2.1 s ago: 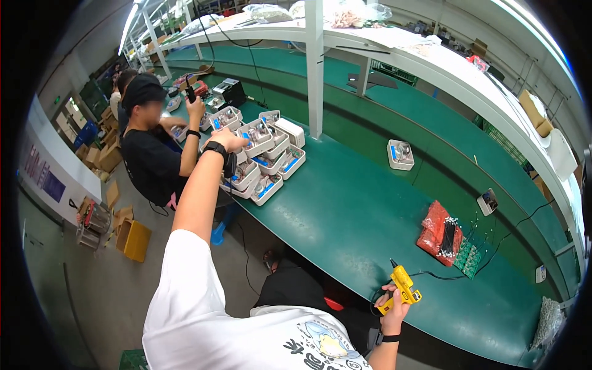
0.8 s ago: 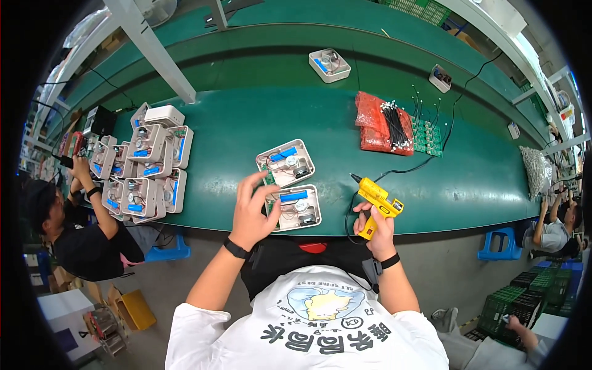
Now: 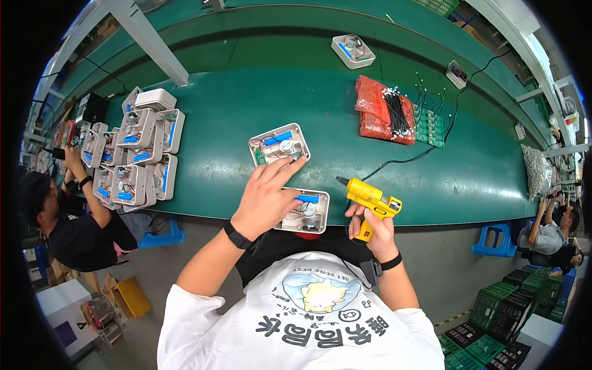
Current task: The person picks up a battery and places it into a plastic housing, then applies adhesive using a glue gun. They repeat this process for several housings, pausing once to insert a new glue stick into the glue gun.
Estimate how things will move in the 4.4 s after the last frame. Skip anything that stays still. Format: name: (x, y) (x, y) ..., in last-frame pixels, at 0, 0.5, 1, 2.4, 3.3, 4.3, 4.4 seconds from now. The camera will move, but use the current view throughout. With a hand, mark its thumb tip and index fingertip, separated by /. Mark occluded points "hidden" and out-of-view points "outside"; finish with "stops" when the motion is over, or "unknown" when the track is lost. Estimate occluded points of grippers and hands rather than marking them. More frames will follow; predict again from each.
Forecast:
yellow glue gun: (372, 199) (318, 204) (351, 203) (355, 207) (341, 211) (394, 194) (395, 194)
white plastic housing: (302, 211) (301, 212) (301, 211) (298, 209) (293, 208) (235, 145) (235, 134)
blue cylindrical battery: (305, 198) (249, 184) (243, 184) (272, 187) (265, 188) (224, 131) (223, 123)
left hand: (297, 205)/(293, 196) (276, 194)/(273, 185) (287, 192)/(287, 180) (294, 196)/(293, 189) (286, 198)/(297, 187) (221, 146)/(226, 138) (218, 135)/(223, 127)
right hand: (367, 210)/(359, 209) (313, 218)/(312, 209) (341, 215)/(339, 211) (345, 217)/(346, 210) (332, 221)/(331, 211) (388, 205)/(379, 205) (390, 202)/(381, 203)

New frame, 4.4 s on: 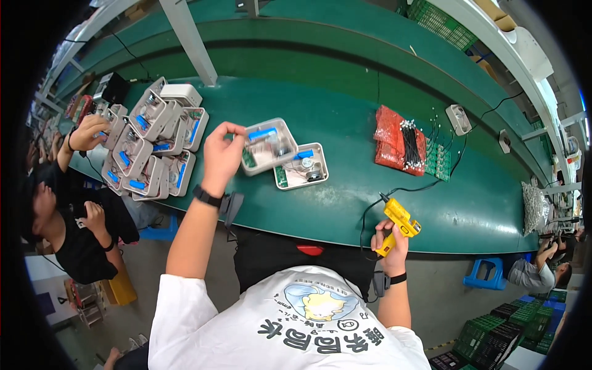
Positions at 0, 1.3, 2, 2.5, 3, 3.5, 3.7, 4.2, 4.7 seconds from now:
yellow glue gun: (400, 219) (392, 215) (391, 217) (340, 222) (327, 219) (354, 226) (354, 227) (355, 224) (352, 227)
white plastic housing: (267, 146) (493, 126) stops
white plastic housing: (302, 166) (310, 217) stops
blue cylindrical battery: (262, 134) (489, 123) stops
blue cylindrical battery: (303, 154) (309, 205) (313, 206) (277, 191) (279, 194) (313, 203) stops
left hand: (240, 142)/(246, 135) (305, 203)/(295, 204) (295, 211)/(293, 212) (285, 197)/(283, 189) (285, 198)/(280, 192) (302, 205)/(304, 195) stops
right hand: (394, 227)/(385, 227) (388, 223)/(380, 222) (387, 225)/(380, 224) (337, 233)/(332, 223) (322, 229)/(321, 223) (346, 236)/(345, 230) (346, 237)/(345, 230) (346, 233)/(344, 228) (342, 233)/(343, 226)

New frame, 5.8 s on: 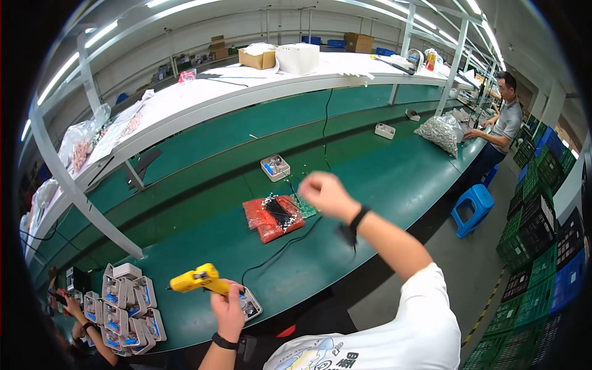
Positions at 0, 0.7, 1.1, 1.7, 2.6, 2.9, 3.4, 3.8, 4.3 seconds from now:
yellow glue gun: (199, 280) (206, 267) (207, 267) (217, 272) (231, 281) (233, 283) (246, 278) (276, 270) (280, 289)
translucent glue stick: hidden hidden (345, 96) (304, 223) (294, 261) (287, 260) (302, 264) (328, 255) (327, 269)
left hand: (236, 285)/(234, 283) (239, 276)/(238, 273) (240, 278)/(238, 276) (251, 288)/(252, 285) (263, 299)/(262, 296) (262, 299)/(258, 296) (271, 301)/(261, 290) (249, 319)/(227, 303) (250, 325)/(233, 311)
right hand: (304, 190)/(305, 189) (344, 74)/(352, 72) (352, 117)/(354, 115) (264, 276)/(259, 272) (253, 274)/(246, 268) (254, 266)/(242, 258) (254, 292)/(245, 275) (277, 286)/(267, 274) (276, 299)/(278, 297)

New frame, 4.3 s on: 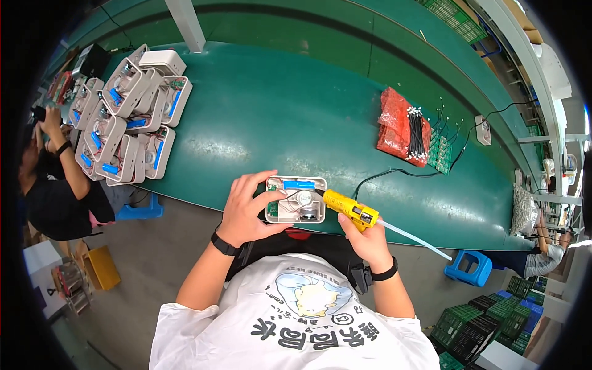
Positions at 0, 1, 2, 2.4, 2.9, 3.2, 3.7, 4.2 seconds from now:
yellow glue gun: (352, 209) (352, 203) (324, 201) (375, 199) (383, 196) (382, 190) (388, 191) (391, 198)
translucent glue stick: (415, 239) (416, 236) (396, 241) (414, 230) (415, 234) (412, 237) (411, 235) (416, 237)
white plastic housing: (296, 200) hidden (293, 199) (276, 152) (365, 24) stops
blue cylindrical battery: (299, 185) hidden (289, 184) (273, 138) (351, 18) stops
right hand: (339, 217)/(341, 213) (339, 210)/(343, 207) (316, 211)/(319, 207) (364, 204)/(359, 195) (380, 199)/(370, 197) (377, 192)/(367, 192) (384, 195)/(373, 195) (387, 200)/(376, 199)

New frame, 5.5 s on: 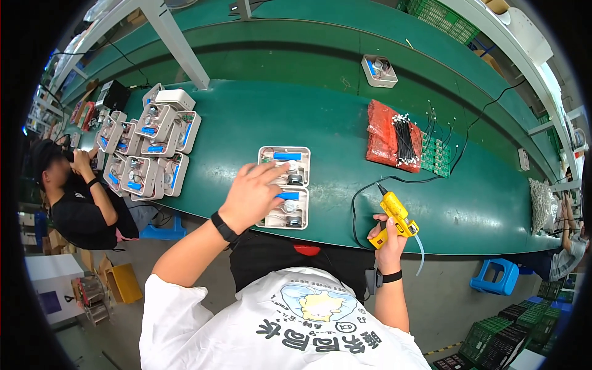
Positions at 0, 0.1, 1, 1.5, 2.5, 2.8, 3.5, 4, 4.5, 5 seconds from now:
yellow glue gun: (396, 216) (397, 216) (395, 216) (344, 223) (360, 230) (363, 232) (363, 234) (362, 237) (368, 237) (366, 233)
translucent glue stick: (422, 253) (422, 255) (422, 252) (413, 244) (424, 256) (425, 254) (423, 260) (425, 268) (421, 261) (422, 251)
white plastic housing: (284, 209) (274, 203) (306, 222) (317, 224) (317, 223) (318, 223) (315, 221) (314, 221) stops
white plastic housing: (284, 166) (277, 160) (259, 162) stops
blue cylindrical battery: (287, 196) (275, 191) (319, 209) (294, 195) (320, 206) (324, 208) (319, 201) (315, 201) (311, 200) (307, 200)
blue cylindrical battery: (287, 156) (278, 151) (260, 151) stops
left hand: (278, 203)/(276, 194) (270, 199)/(267, 191) (301, 216)/(300, 206) (293, 209)/(286, 195) (312, 211)/(312, 205) (315, 214)/(313, 209) (306, 210)/(311, 202) stops
right hand: (391, 218)/(382, 216) (391, 218)/(382, 216) (388, 221)/(380, 219) (337, 234)/(337, 224) (350, 237)/(352, 230) (353, 239)/(355, 231) (352, 239)/(354, 231) (353, 244)/(356, 239) (357, 244)/(354, 234) (355, 242)/(353, 234)

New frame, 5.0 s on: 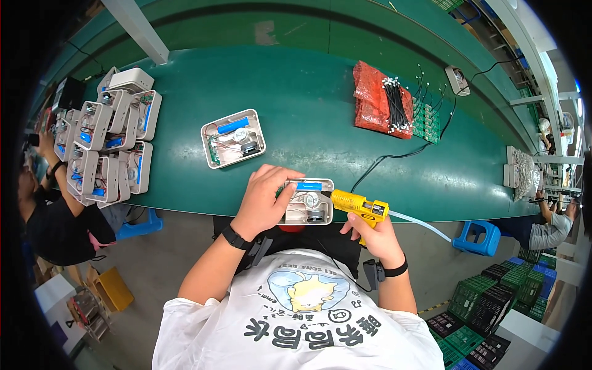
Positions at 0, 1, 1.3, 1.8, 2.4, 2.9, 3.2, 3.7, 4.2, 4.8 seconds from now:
yellow glue gun: (360, 206) (331, 207) (337, 203) (388, 192) (395, 192) (398, 192) (397, 192) (332, 193) (325, 189) (350, 191)
translucent glue stick: (421, 223) (407, 224) (411, 230) (426, 229) (422, 230) (424, 232) (424, 231) (405, 215) (405, 207) (418, 218)
white plastic housing: (305, 202) (307, 205) (307, 205) (327, 191) (415, 38) stops
white plastic housing: (233, 139) (233, 139) (233, 139) (233, 139) (234, 139) (294, 191) (296, 191) (304, 192) stops
blue cylindrical battery: (308, 186) (307, 191) (304, 190) (329, 176) (407, 32) stops
blue cylindrical battery: (232, 126) (232, 126) (232, 126) (232, 126) (232, 126) (300, 178) (299, 178) (264, 159) (268, 160) (299, 178)
left hand: (294, 186)/(299, 179) (282, 197)/(299, 177) (279, 196)/(294, 179) (289, 177)/(292, 167) (239, 157)/(221, 113) (283, 192)/(285, 170) (284, 186)/(283, 178) (272, 168)/(267, 159) (270, 174)/(267, 162) (291, 183)/(291, 175)
right hand: (350, 217)/(345, 208) (323, 219)/(320, 213) (325, 215)/(323, 208) (375, 200)/(366, 196) (388, 198)/(379, 197) (389, 198)/(381, 197) (390, 199)/(381, 198) (327, 206)/(320, 205) (319, 204)/(315, 202) (342, 202)/(338, 205)

